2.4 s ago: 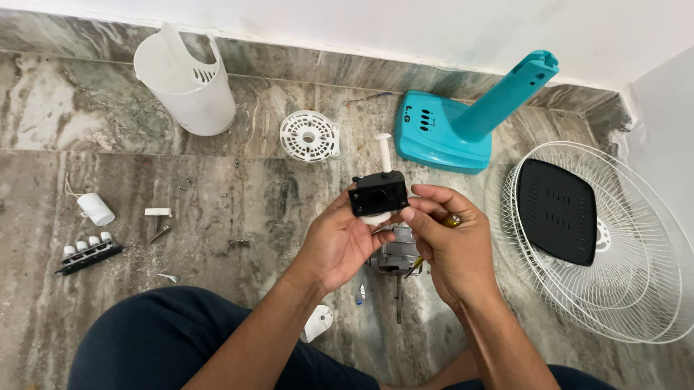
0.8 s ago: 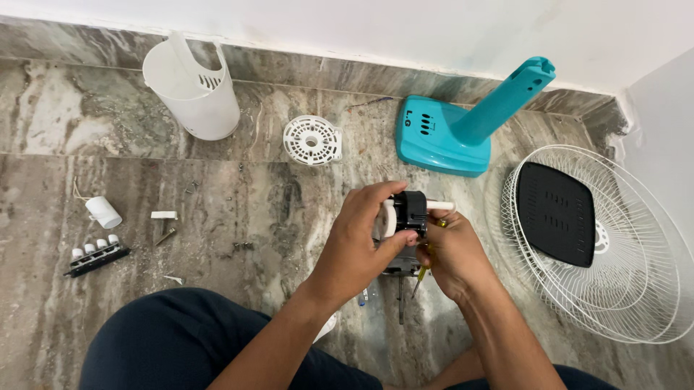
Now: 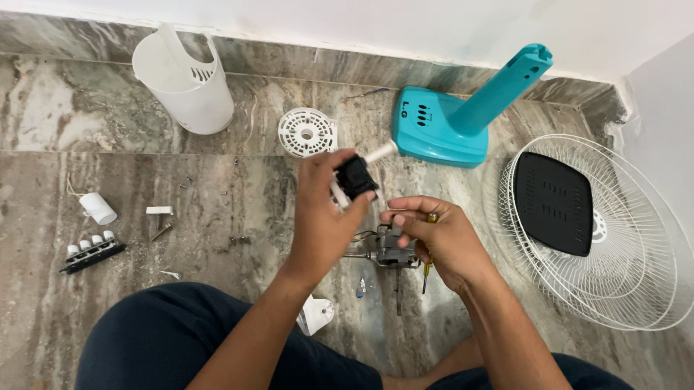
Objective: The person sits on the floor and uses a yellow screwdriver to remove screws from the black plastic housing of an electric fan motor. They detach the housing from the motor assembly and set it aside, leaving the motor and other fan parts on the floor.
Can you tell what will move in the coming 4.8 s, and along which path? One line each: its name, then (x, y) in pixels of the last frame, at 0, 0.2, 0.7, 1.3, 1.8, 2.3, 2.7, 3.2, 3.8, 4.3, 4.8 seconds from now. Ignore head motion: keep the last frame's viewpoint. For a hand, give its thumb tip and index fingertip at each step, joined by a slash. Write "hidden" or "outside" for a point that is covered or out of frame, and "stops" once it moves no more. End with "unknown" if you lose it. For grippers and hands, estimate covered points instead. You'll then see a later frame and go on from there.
black plastic gear housing with white knob: (355, 178) (343, 175) (361, 186) (377, 199) (396, 205) (402, 215) (394, 216) (406, 204) (390, 201) (386, 190) (387, 189)
yellow screwdriver: (428, 251) (421, 256) (442, 246) (480, 239) (452, 257) (467, 248) (456, 250) (448, 246) (451, 233) (456, 215) (454, 221)
left hand: (370, 195)/(352, 152) (357, 188)/(337, 151) (374, 200)/(357, 160) (389, 214)/(376, 175) (401, 228)/(402, 177) (400, 241)/(405, 192) (395, 247)/(395, 192) (399, 228)/(396, 188) (367, 194)/(380, 203) (364, 191)/(369, 185) (378, 204)/(364, 160)
right hand: (397, 220)/(390, 208) (400, 221)/(386, 207) (422, 198)/(411, 186) (459, 185)/(448, 178) (446, 197)/(436, 197) (447, 197)/(439, 200) (435, 200)/(424, 199) (441, 191)/(424, 196) (428, 194)/(426, 192) (426, 198)/(426, 188) (424, 199)/(421, 189)

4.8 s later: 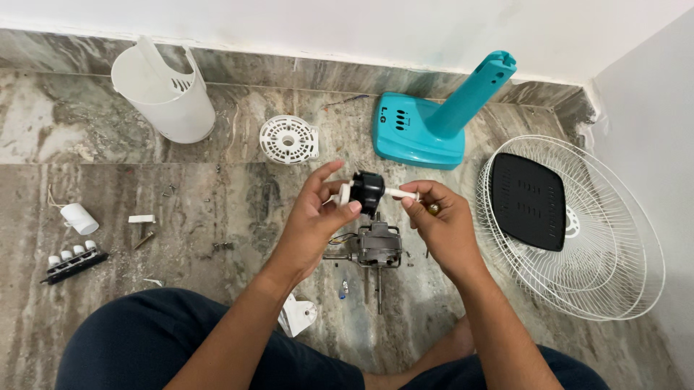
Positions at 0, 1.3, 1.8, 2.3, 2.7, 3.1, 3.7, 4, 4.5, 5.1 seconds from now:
black plastic gear housing with white knob: (367, 192) (359, 208) (351, 200) (353, 197) (354, 196) (352, 193) (352, 197) (352, 200) stops
yellow screwdriver: (432, 221) (427, 213) (417, 207) (416, 200) (417, 196) (417, 197) (418, 202) (418, 203) (417, 204) (422, 207)
left hand: (357, 206)/(343, 164) (351, 201)/(356, 185) (341, 194)/(345, 180) (347, 196)/(345, 172) (348, 198)/(348, 174) (347, 199)/(346, 175) (355, 204)/(350, 178) (354, 205)/(352, 179) (356, 208)/(354, 182) (363, 212)/(360, 184)
right hand: (402, 200)/(399, 191) (400, 199)/(399, 179) (433, 194)/(417, 201) (408, 201)/(411, 192) (408, 199)/(410, 190) (409, 200)/(410, 190) (427, 192)/(430, 190) (428, 196)/(429, 186) (434, 197)/(430, 187) (435, 189)/(428, 183)

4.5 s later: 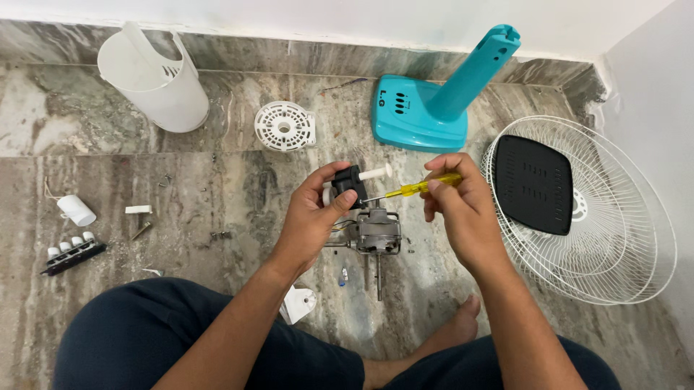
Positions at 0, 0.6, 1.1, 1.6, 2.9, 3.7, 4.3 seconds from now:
black plastic gear housing with white knob: (348, 186) (353, 188) (349, 186) (346, 183) (308, 184) stops
yellow screwdriver: (416, 188) (422, 192) (418, 188) (415, 184) (368, 203) (371, 199) (360, 207)
left hand: (354, 194)/(351, 168) (360, 199)/(357, 170) (357, 196)/(351, 168) (355, 194)/(347, 164) (320, 170)/(297, 172) stops
right hand: (434, 181)/(430, 171) (435, 173)/(427, 167) (431, 179)/(427, 159) (426, 180)/(426, 158) (374, 213)/(374, 200) (372, 206)/(375, 195) (358, 214)/(366, 208)

